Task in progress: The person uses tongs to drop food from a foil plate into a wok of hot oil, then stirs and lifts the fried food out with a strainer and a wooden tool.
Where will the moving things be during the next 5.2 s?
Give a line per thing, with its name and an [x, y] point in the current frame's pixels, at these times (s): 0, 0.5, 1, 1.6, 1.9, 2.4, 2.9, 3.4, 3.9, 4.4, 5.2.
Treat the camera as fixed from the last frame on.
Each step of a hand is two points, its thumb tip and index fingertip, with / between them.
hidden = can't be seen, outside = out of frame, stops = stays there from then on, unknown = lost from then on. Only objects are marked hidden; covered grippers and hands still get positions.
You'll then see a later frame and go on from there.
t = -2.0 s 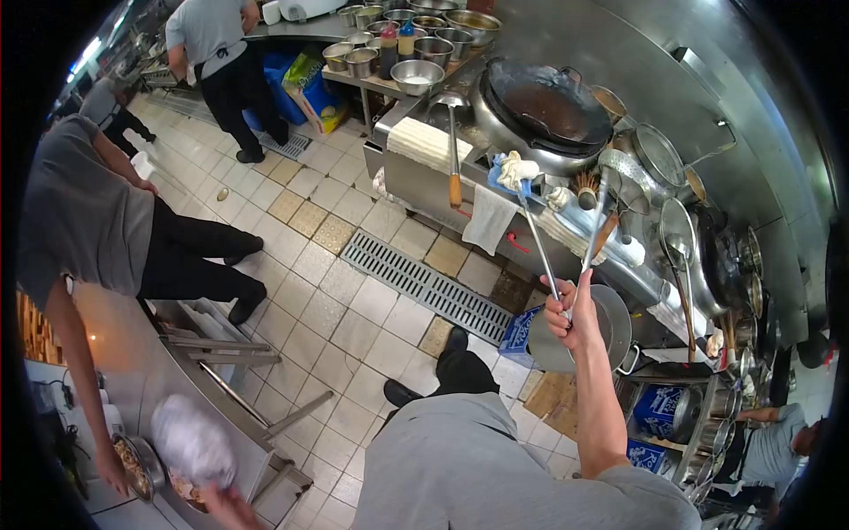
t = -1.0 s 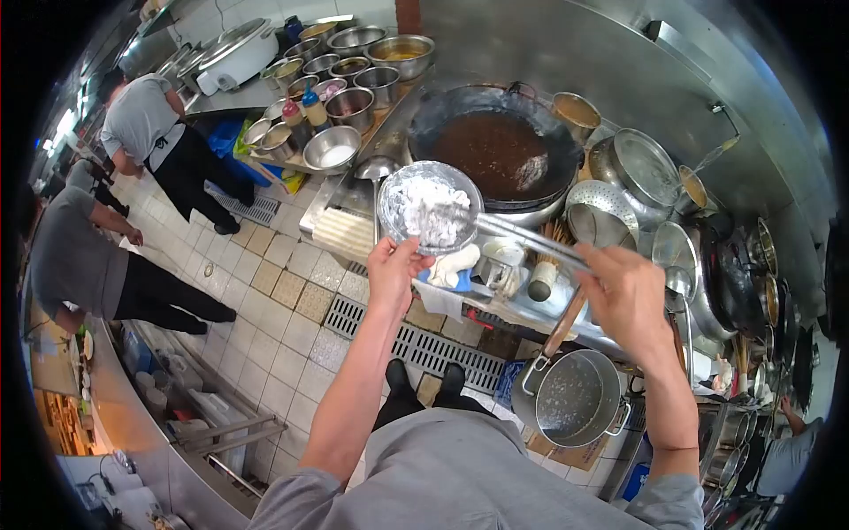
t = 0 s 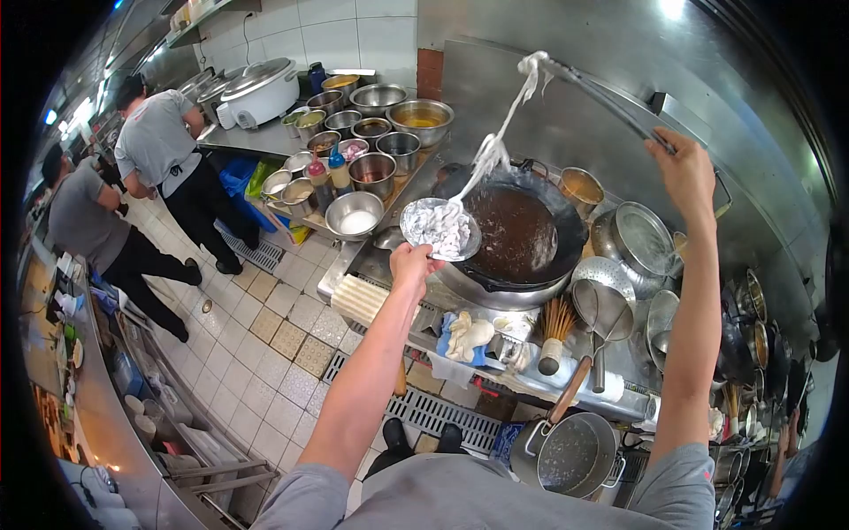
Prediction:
round foil plate: [440, 229] [440, 223] [460, 222] [460, 230] [450, 237] [463, 221] [451, 234] [438, 230] [468, 227] [455, 234] [483, 235]
long metal tongs: [608, 102] [590, 140] [559, 205] [581, 154] [552, 170] [541, 232] [602, 182] [605, 196] [543, 246] [552, 177] [595, 225]
batch of battered food strips: [448, 220] [444, 222] [472, 231] [493, 221] [459, 243] [468, 228] [459, 242] [443, 235] [474, 233] [462, 235] [500, 245]
left hand: [430, 247]/[428, 243] [432, 237]/[432, 235] [451, 236]/[450, 236] [449, 246]/[446, 247] [442, 250]/[439, 255] [452, 241]/[447, 246] [443, 250]/[436, 256] [433, 243]/[426, 250] [463, 244]/[455, 252] [451, 250]/[446, 256] [476, 251]/[469, 256]
right hand: [653, 146]/[659, 135] [624, 161]/[631, 152] [595, 224]/[599, 213] [623, 190]/[625, 177] [582, 194]/[590, 189] [583, 253]/[584, 241] [638, 213]/[643, 202] [622, 220]/[629, 217] [585, 267]/[587, 258] [575, 216]/[584, 211] [629, 259]/[631, 247]

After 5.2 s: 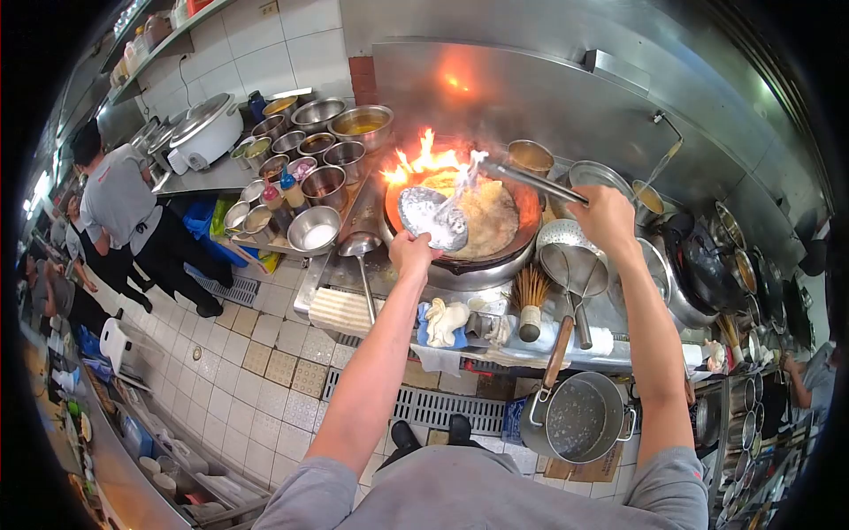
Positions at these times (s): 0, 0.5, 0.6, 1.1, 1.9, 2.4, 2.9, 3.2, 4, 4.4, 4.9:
round foil plate: [432, 219] [436, 221] [443, 218] [443, 216] [445, 218] [445, 215] [445, 209] [424, 214] [509, 205] [507, 223] [347, 400]
long metal tongs: [535, 183] [527, 199] [520, 212] [523, 196] [511, 199] [512, 198] [511, 221] [530, 200] [622, 209] [644, 238] [597, 435]
batch of battered food strips: [438, 219] [441, 220] [445, 219] [438, 219] [447, 208] [471, 208] stops
left hand: [429, 235]/[423, 241] [430, 239]/[426, 247] [437, 238]/[431, 245] [434, 232]/[429, 238] [433, 235]/[431, 236] [436, 234]/[431, 238] [438, 234]/[431, 239] [421, 237]/[415, 244] [490, 236]/[484, 232] [485, 253]/[480, 250] [339, 429]/[340, 425]
right hand: [576, 207]/[576, 196] [568, 221]/[571, 209] [562, 232]/[564, 220] [558, 221]/[563, 216] [551, 220]/[552, 211] [547, 219]/[549, 208] [548, 235]/[548, 230] [561, 214]/[564, 208] [630, 223]/[631, 225] [652, 255]/[652, 258] [589, 465]/[599, 461]

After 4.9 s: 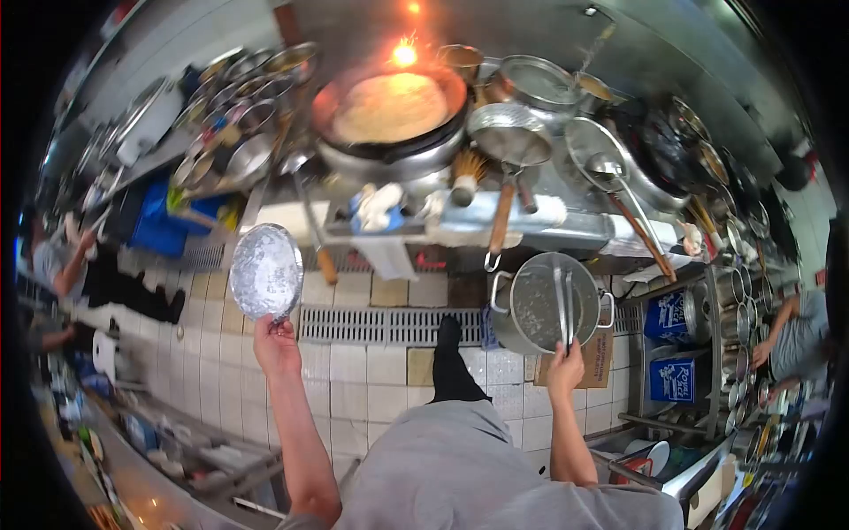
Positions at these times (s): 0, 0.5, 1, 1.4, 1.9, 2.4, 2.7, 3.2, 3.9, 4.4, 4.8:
round foil plate: [267, 273] [248, 499] outside outside hidden hidden hidden hidden hidden hidden hidden
left hand: [269, 314]/[270, 311] [277, 509]/[276, 509] outside outside [344, 485]/[333, 475] [356, 446]/[352, 431] [367, 471]/[360, 461] [352, 485]/[344, 478] [410, 471]/[399, 465] [439, 462]/[430, 453] [433, 472]/[426, 464]
right hand: [562, 342]/[573, 337] [468, 350]/[468, 322] [480, 422]/[484, 404] [484, 396]/[490, 386] [515, 436]/[522, 427] [509, 460]/[519, 453] [505, 456]/[516, 450] [506, 437]/[513, 433] [563, 419]/[568, 416] [588, 422]/[591, 420] [625, 347]/[623, 350]

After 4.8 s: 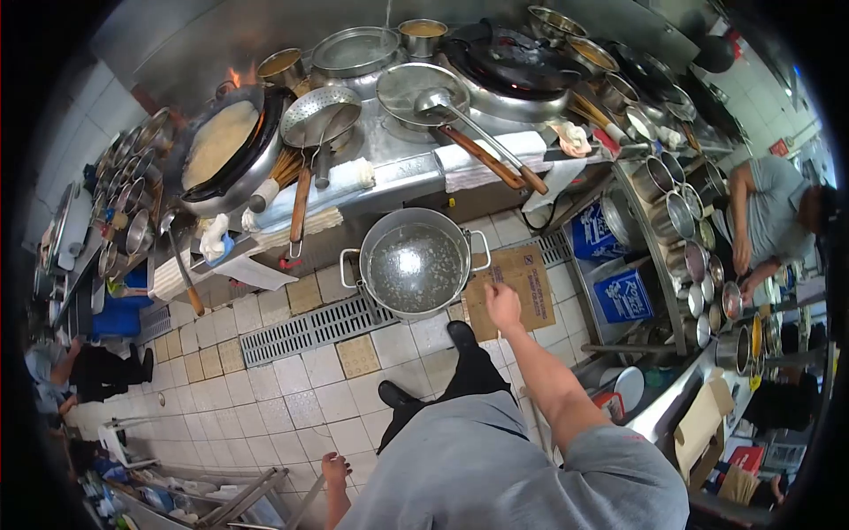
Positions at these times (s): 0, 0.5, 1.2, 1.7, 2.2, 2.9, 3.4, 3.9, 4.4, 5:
left hand: [341, 458]/[335, 452] [442, 471]/[434, 474] [468, 453]/[457, 457] [464, 455]/[453, 456] [468, 455]/[456, 456] [464, 447]/[453, 448] [450, 437]/[439, 437] [431, 446]/[432, 439] [391, 377]/[406, 373] [411, 361]/[417, 353]
right hand: [489, 287]/[494, 291] [447, 201]/[457, 206] [444, 199]/[451, 206] [446, 199]/[453, 206] [447, 200]/[452, 206] [455, 193]/[458, 195] [530, 284]/[535, 284] [507, 275]/[512, 281] [408, 327]/[414, 333] [392, 369]/[397, 389]

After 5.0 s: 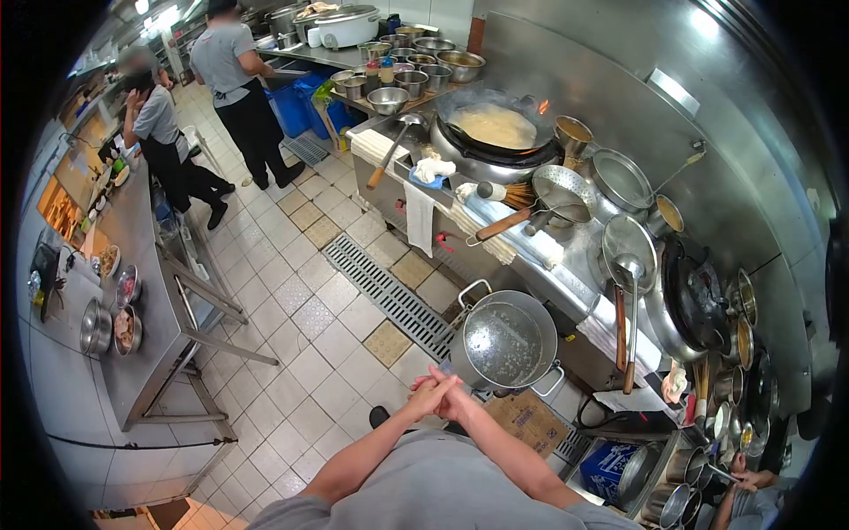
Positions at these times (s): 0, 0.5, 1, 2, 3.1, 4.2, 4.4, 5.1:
mesh strainer with wooden handle: [562, 200] [562, 200] [562, 200] [562, 200] [562, 200] [541, 109] [492, 108] [499, 95]
left hand: [448, 378]/[453, 381] [448, 392]/[457, 394] [450, 393]/[459, 394] [451, 397]/[460, 400] [353, 365]/[358, 357] [296, 336]/[298, 338] [284, 323]/[287, 324] [312, 314]/[314, 311]
right hand: [434, 367]/[417, 381] [433, 402]/[426, 399] unknown

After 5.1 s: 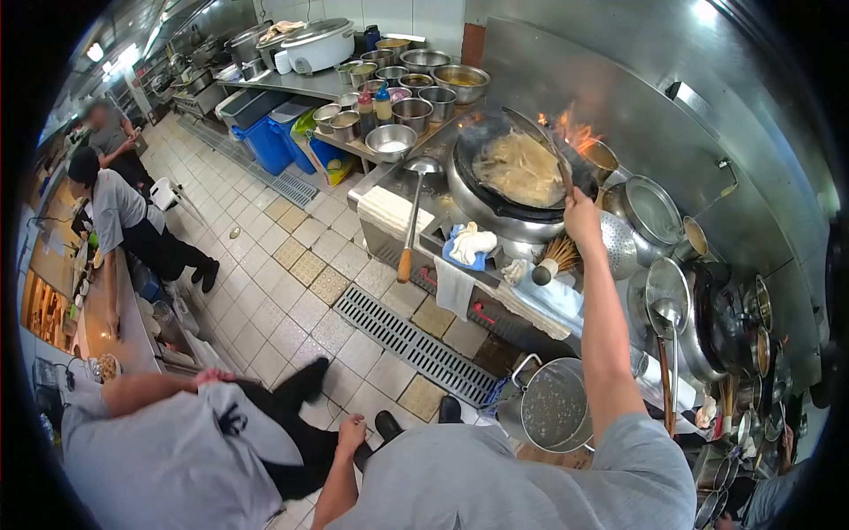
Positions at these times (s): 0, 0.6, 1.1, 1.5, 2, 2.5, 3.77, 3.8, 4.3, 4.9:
mesh strainer with wooden handle: [531, 134] [542, 133] [536, 146] [513, 141] [524, 152] [563, 136] [530, 145] [528, 148] [539, 142] [522, 136]
left hand: [362, 426]/[362, 420] [355, 440]/[353, 433] [350, 460]/[347, 454] [342, 448]/[339, 440] stops
right hand: [570, 198]/[572, 190] [580, 189]/[582, 189] [554, 210]/[547, 212] [542, 201]/[536, 206] [559, 223]/[562, 219] [571, 199]/[572, 200] [556, 231]/[560, 222] [558, 232]/[561, 223] [557, 206]/[557, 203] [547, 199]/[550, 196]

